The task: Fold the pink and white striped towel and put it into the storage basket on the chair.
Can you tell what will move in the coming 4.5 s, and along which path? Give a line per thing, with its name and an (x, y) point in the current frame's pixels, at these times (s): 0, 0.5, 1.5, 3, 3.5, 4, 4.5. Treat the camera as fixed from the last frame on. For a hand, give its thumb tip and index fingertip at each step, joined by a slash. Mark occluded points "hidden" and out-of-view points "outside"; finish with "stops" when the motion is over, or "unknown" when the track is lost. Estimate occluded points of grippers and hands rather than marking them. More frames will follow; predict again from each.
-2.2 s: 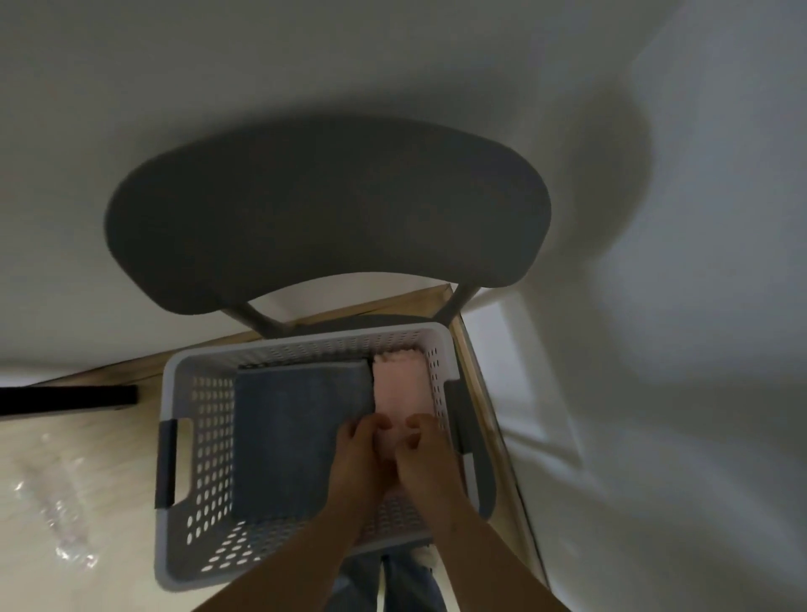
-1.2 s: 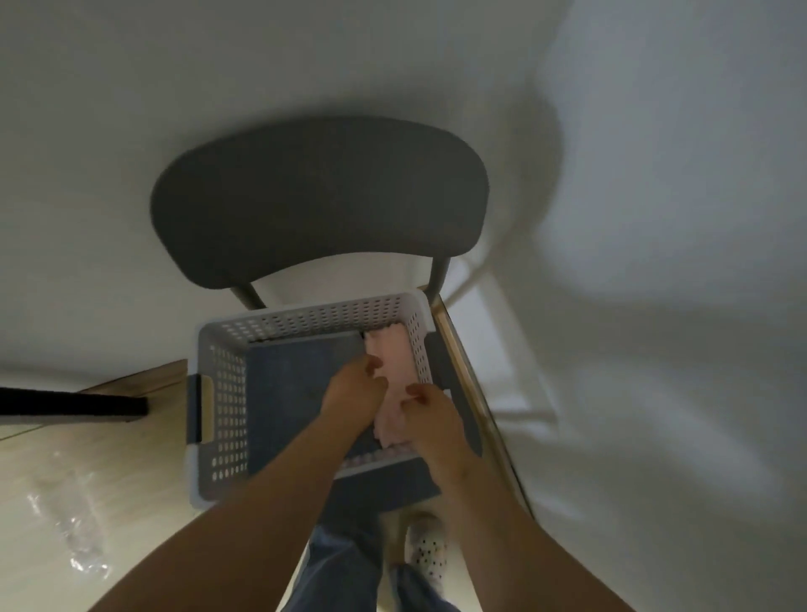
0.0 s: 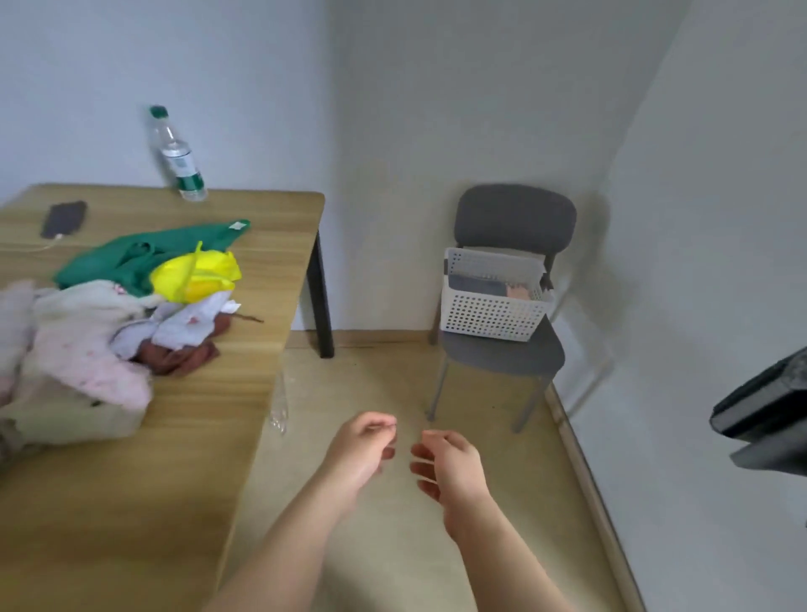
pink and white striped towel: (10, 334) (10, 334) (10, 334) (16, 520) (52, 538) (69, 568) (66, 568)
left hand: (394, 425)/(404, 421) outside outside outside outside outside outside
right hand: (424, 435)/(418, 437) outside outside outside outside outside outside

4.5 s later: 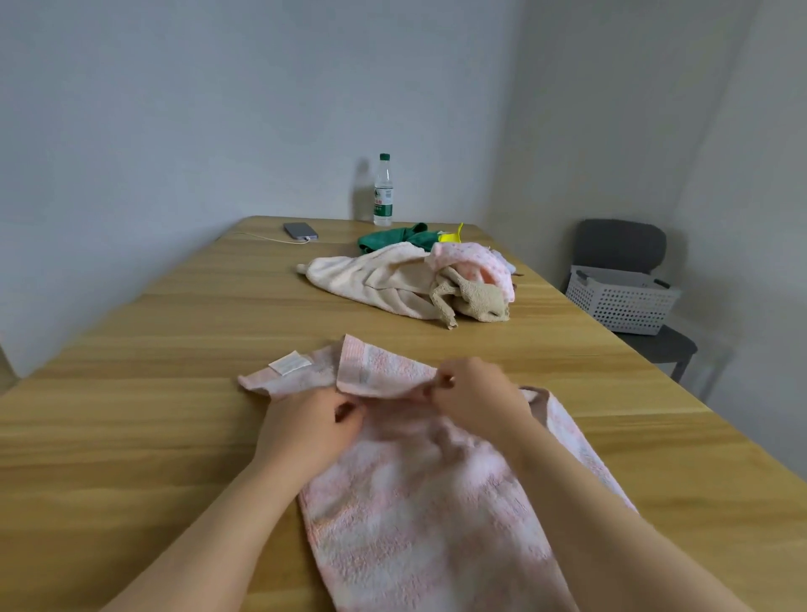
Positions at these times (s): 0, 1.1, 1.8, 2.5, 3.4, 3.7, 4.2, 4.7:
pink and white striped towel: (422, 473) (458, 467) (418, 460) (492, 448) (492, 439) (495, 430) (447, 394) (436, 380)
left hand: (360, 399)/(354, 425) (417, 438)/(417, 409) (418, 433)/(414, 392) (446, 446)/(436, 400) (382, 533)/(402, 535) (334, 494)/(361, 485) (314, 340)/(307, 344) (320, 338)/(317, 328)
right hand: (438, 383)/(435, 392) (480, 419)/(469, 405) (509, 379)/(507, 338) (484, 473)/(480, 429) (541, 527)/(500, 499) (609, 490)/(597, 478) (611, 380)/(582, 372) (475, 356)/(470, 342)

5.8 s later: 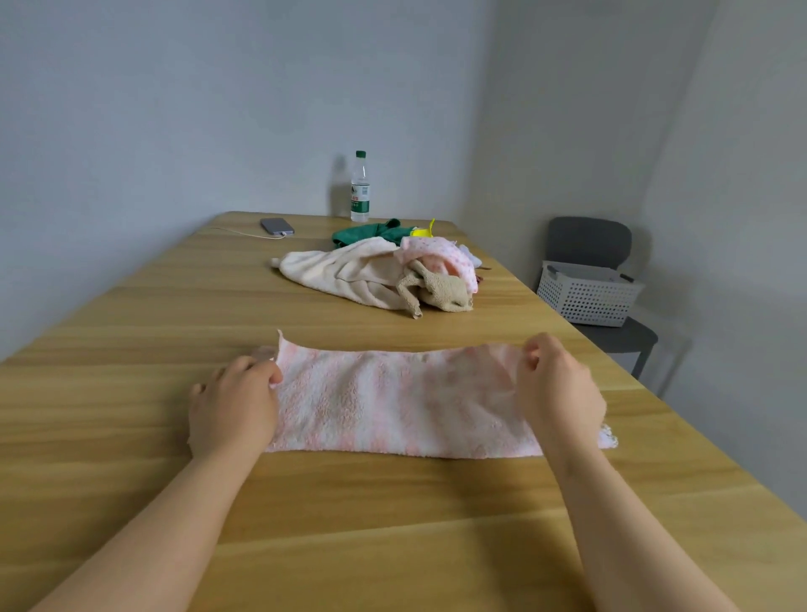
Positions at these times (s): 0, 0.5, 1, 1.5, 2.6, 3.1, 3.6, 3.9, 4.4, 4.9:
pink and white striped towel: (422, 403) (427, 403) (421, 406) (426, 405) (459, 401) (472, 403) (490, 413) (504, 413) (468, 358) (550, 198)
left hand: (256, 380)/(274, 372) (267, 375)/(269, 338) (239, 401)/(240, 373) (261, 392)/(267, 380) (296, 383)/(269, 378) (324, 397)/(333, 374) (370, 397)/(389, 381) (374, 417)/(386, 392) (362, 195)/(365, 175) unknown
right hand: (539, 351)/(525, 351) (579, 393)/(600, 385) (609, 404)/(601, 398) (624, 419)/(622, 401) (450, 413)/(452, 416) (451, 406)/(450, 400) (394, 411)/(407, 353) (434, 413)/(415, 384) (551, 194)/(541, 190) unknown

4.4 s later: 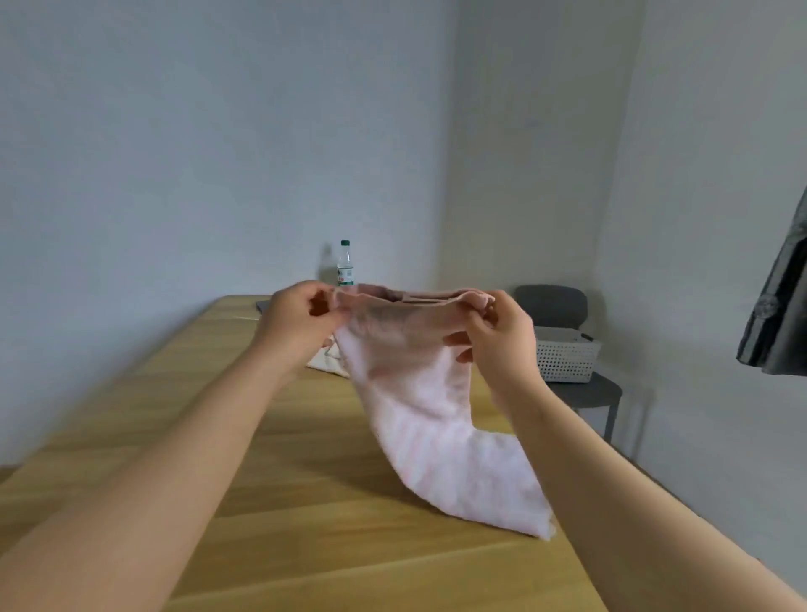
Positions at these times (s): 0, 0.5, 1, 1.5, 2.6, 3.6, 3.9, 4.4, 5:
pink and white striped towel: (422, 423) (438, 341) (411, 327) (421, 393) (408, 517) (413, 495) (413, 487) (421, 496) (426, 489)
left hand: (348, 315)/(350, 306) (309, 38)/(316, 20) (343, 96)/(347, 83) (335, 286)/(344, 267) (357, 427)/(357, 432) (392, 463)/(382, 420) (358, 449)/(346, 439) (368, 502)/(367, 488) (385, 459)/(381, 442)
right hand: (468, 311)/(458, 312) (544, 75)/(544, 83) (502, 126)/(491, 113) (520, 293)/(544, 298) (450, 426)/(448, 436) (458, 436)/(461, 412) (477, 449)/(477, 446) (472, 505)/(468, 481) (474, 456)/(479, 442)

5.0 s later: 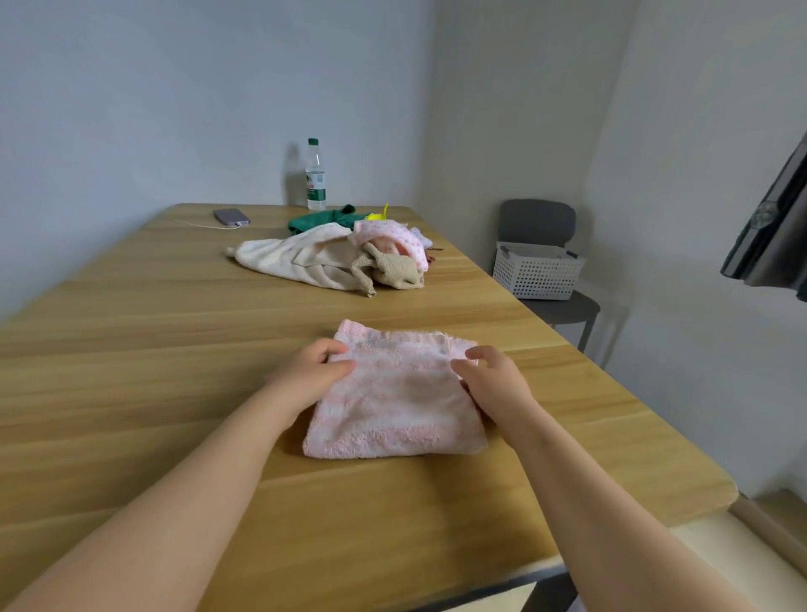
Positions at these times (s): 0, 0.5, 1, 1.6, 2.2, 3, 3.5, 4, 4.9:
pink and white striped towel: (400, 392) (385, 375) (389, 364) (389, 360) (374, 364) (394, 390) (384, 390) (378, 377) (369, 364)
left hand: (355, 362)/(351, 346) (342, 333)/(346, 321) (365, 345)/(352, 301) (358, 417)/(374, 367) (316, 348)/(325, 345) (347, 345)/(329, 306) (343, 466)/(377, 417) (345, 445)/(356, 384) (318, 325)/(314, 342)
right hand: (453, 357)/(460, 345) (419, 324)/(415, 321) (432, 328)/(427, 319) (384, 412)/(384, 367) (405, 393)/(419, 351) (441, 332)/(459, 281) (402, 476)/(379, 399) (424, 405)/(423, 395) (412, 361)/(411, 378)

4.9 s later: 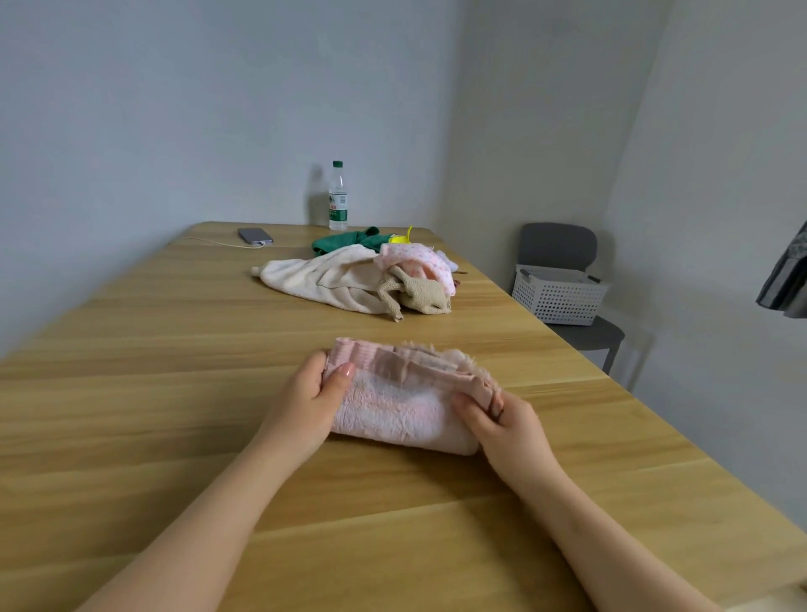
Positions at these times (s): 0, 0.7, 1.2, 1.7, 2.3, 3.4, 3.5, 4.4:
pink and white striped towel: (406, 397) (398, 394) (391, 396) (388, 403) (432, 444) (499, 387) (510, 395) (803, 314)
left hand: (356, 355)/(349, 372) (361, 379)/(353, 387) (341, 379)/(344, 370) (359, 385)/(359, 364) (412, 426)/(407, 397) (475, 385)/(451, 354) (491, 392)/(431, 364) (760, 302)/(760, 309)
right hand: (452, 396)/(452, 414) (439, 354)/(440, 374) (450, 378)/(444, 330) (406, 390)/(403, 364) (460, 432)/(458, 400) (531, 381)/(526, 354) (554, 389)/(556, 357) outside

